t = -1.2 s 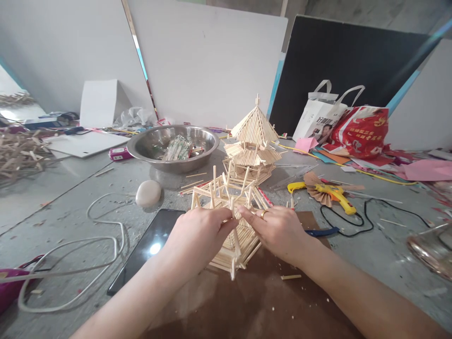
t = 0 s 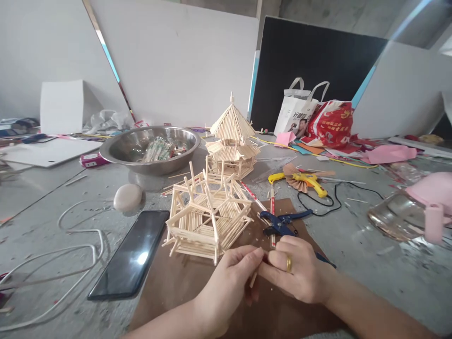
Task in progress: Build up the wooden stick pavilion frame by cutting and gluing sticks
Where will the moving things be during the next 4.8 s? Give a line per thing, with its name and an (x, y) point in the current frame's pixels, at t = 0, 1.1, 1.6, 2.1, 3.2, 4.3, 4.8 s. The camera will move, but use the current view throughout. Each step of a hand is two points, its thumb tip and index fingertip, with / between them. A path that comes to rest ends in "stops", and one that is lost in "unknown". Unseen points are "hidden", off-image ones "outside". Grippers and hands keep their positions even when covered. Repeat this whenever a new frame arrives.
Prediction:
blue ratchet cutter: (281, 223) (281, 220) (300, 199) (284, 212) (268, 240) stops
short wooden stick: (254, 277) (248, 245) (259, 249) (268, 261) hidden hidden hidden
left hand: (263, 249)/(260, 276) (251, 239)/(256, 238) (255, 250)/(261, 257) (268, 260)/(270, 277) (256, 247)/(264, 253) (257, 249)/(269, 249) (256, 245)/(267, 244)
right hand: (267, 273)/(253, 266) (300, 236)/(291, 229) (304, 218)/(300, 218) (281, 234)/(263, 219) (274, 253)/(268, 232) (276, 254)/(269, 237) (279, 251)/(268, 236)

